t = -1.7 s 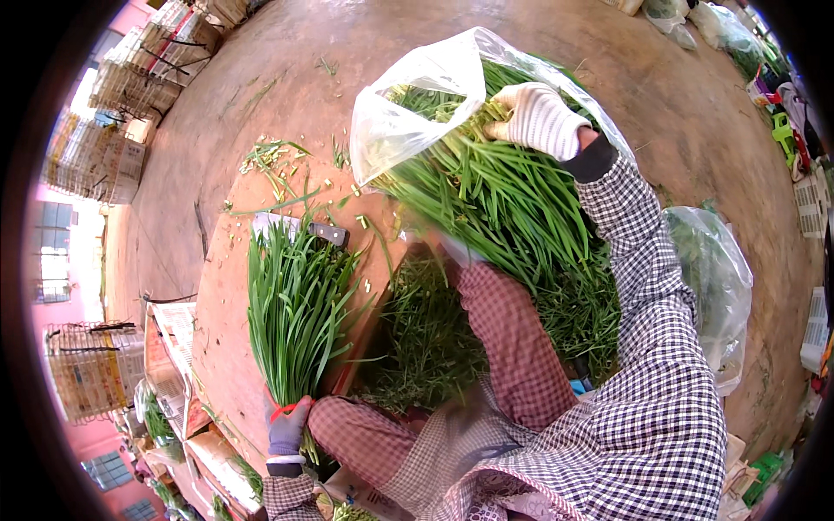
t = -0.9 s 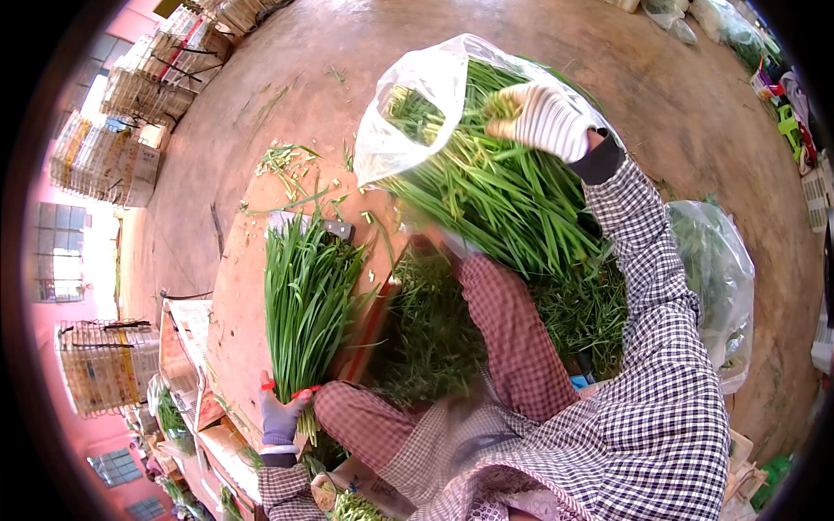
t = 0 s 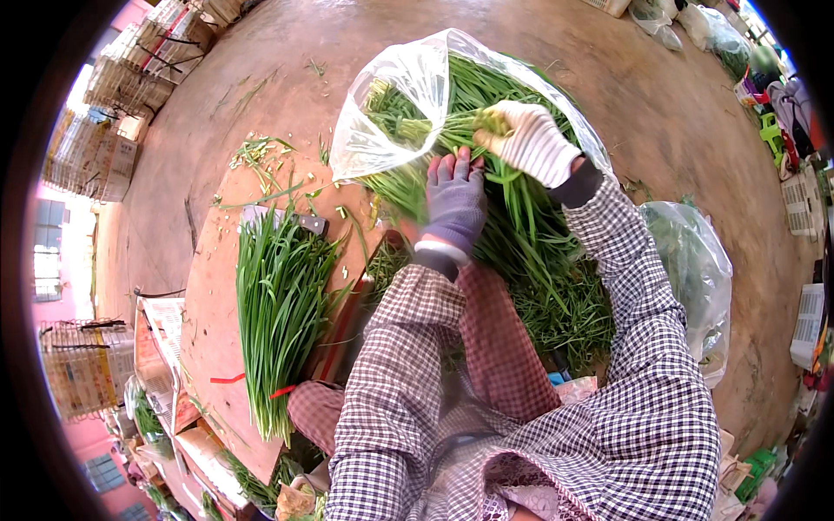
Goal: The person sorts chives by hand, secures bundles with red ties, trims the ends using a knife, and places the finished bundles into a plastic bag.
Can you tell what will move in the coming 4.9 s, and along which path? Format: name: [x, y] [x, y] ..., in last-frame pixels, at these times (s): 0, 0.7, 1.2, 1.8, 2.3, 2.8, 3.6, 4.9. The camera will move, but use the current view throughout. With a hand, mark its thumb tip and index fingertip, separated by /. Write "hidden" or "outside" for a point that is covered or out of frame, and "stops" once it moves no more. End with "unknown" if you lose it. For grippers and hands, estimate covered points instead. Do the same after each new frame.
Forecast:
handful of green chives: [511, 167] [730, 140] [618, 277] [472, 354] [465, 383] [462, 375] [423, 362] [435, 359]
left hand: [480, 181]/[479, 159] [533, 254]/[507, 201] [528, 202]/[603, 192] [406, 349]/[417, 333] [430, 404]/[440, 391] [388, 409]/[386, 395] [359, 381]/[370, 368] [380, 377]/[390, 362]
right hand: [481, 131]/[485, 114] [751, 67]/[745, 53] [712, 289]/[704, 263] [681, 328]/[677, 322] [516, 342]/[528, 297] [615, 306]/[603, 310] [578, 338]/[579, 325] [491, 307]/[490, 297]

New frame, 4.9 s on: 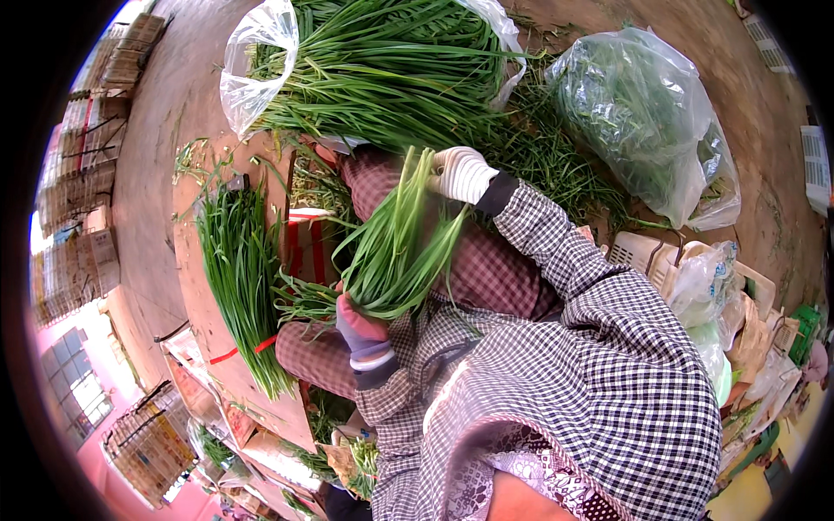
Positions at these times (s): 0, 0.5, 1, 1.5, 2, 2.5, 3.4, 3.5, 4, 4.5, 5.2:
handful of green chives: [391, 254] [391, 259] [389, 258] [395, 252] [397, 259] [411, 258] [409, 259] [411, 259] [418, 258] [420, 257] [410, 259]
left hand: [347, 292]/[353, 275] [342, 297]/[348, 282] [340, 297]/[346, 278] [349, 301]/[347, 285] [346, 310]/[338, 301] [355, 312]/[351, 298] [355, 309]/[355, 291] [357, 309]/[355, 293] [362, 307]/[359, 291] [359, 307]/[356, 289] [348, 304]/[345, 284]
right hand: [425, 181]/[425, 173] [574, 151]/[577, 135] [535, 152]/[526, 153] [464, 150]/[462, 144] [418, 182]/[418, 174] [511, 145]/[521, 132] [472, 197]/[474, 174] [474, 198]/[478, 180] [502, 195]/[503, 187] [489, 171]/[490, 151] [475, 155]/[470, 157]

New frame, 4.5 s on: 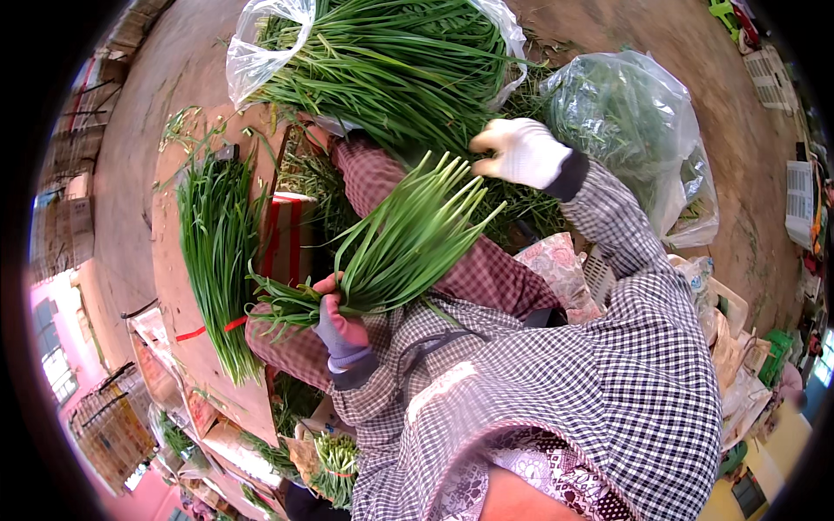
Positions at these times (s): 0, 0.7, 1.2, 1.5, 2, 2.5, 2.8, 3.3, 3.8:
left hand: [335, 294]/[334, 274] [325, 289]/[323, 268] [326, 288]/[326, 266] [328, 289]/[326, 268] [331, 285]/[334, 264] [326, 278]/[331, 257] [342, 273]/[346, 255] stops
right hand: [481, 167]/[484, 149] [469, 150]/[463, 153] [505, 159]/[506, 146] [445, 172]/[445, 171] [530, 145]/[528, 141] [497, 195]/[493, 189] [468, 157]/[472, 147] [460, 156]/[475, 156] [481, 173]/[476, 168]

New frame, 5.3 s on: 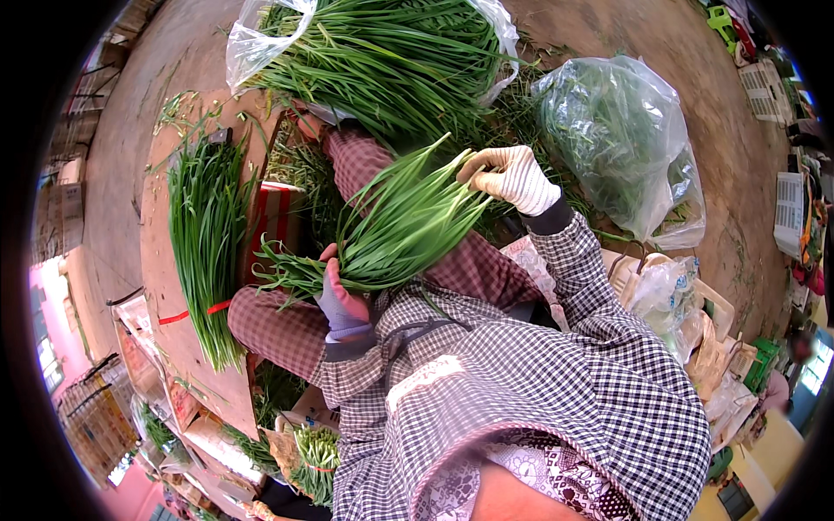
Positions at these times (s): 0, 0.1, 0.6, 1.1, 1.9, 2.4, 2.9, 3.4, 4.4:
handful of green chives: [400, 228] [400, 229] [402, 229] [405, 230] [479, 50] [497, 58] [378, 86] [379, 99] [403, 103]
left hand: [330, 260]/[335, 243] [332, 259]/[333, 244] [334, 259]/[336, 245] [325, 261]/[330, 246] [258, 71]/[253, 19] [377, 167]/[388, 147] [436, 158]/[446, 153] [423, 154]/[438, 148] [396, 149]/[443, 138]
right hand: [476, 179]/[461, 173] [477, 187]/[464, 180] [480, 188]/[472, 180] [578, 179]/[582, 176] [453, 42]/[442, 25] outside/[476, 5] [437, 46]/[441, 38] [469, 123]/[464, 120] [446, 134]/[446, 131]

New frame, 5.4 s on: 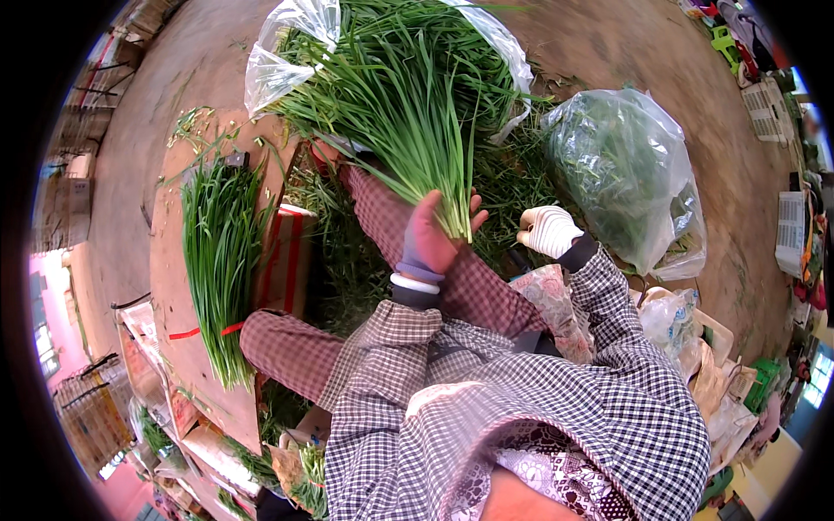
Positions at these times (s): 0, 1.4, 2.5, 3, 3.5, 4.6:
handful of green chives: [420, 141] [416, 140] [427, 139] [429, 140] [428, 145] [414, 213]
left hand: [435, 194]/[461, 183] [441, 191]/[459, 189] [467, 213]/[464, 196] [458, 200]/[460, 200] [450, 218]/[454, 219] [418, 306]/[420, 302]
right hand: [519, 234]/[526, 228] [524, 175]/[523, 168] [478, 199]/[479, 195] [469, 194]/[472, 187] [526, 168]/[528, 168] [492, 174]/[491, 167]

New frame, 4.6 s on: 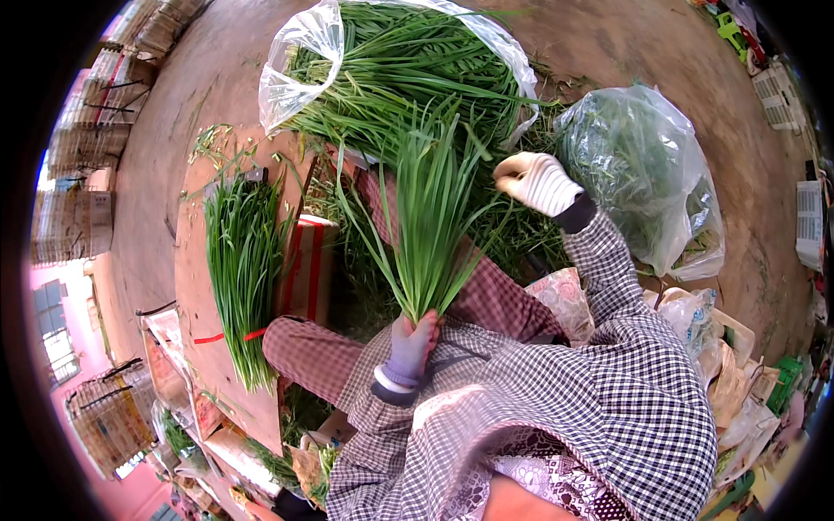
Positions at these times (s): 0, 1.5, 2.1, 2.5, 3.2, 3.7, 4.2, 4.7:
handful of green chives: [427, 221] [410, 200] [393, 233] [401, 235] [418, 233] [439, 244] [438, 264] [428, 275]
left hand: [433, 312]/[435, 308] [409, 272]/[419, 274] [395, 323]/[400, 320] [404, 345]/[406, 340] [408, 340]/[410, 333] [404, 342]/[398, 322] [375, 356]/[366, 322] [378, 359]/[370, 322]
right hand: [501, 181]/[500, 173] [474, 325]/[484, 318] [517, 182]/[515, 174] [421, 172]/[433, 171] [467, 167]/[460, 159] [498, 157]/[494, 158] [532, 192]/[539, 191] [435, 242]/[452, 229]

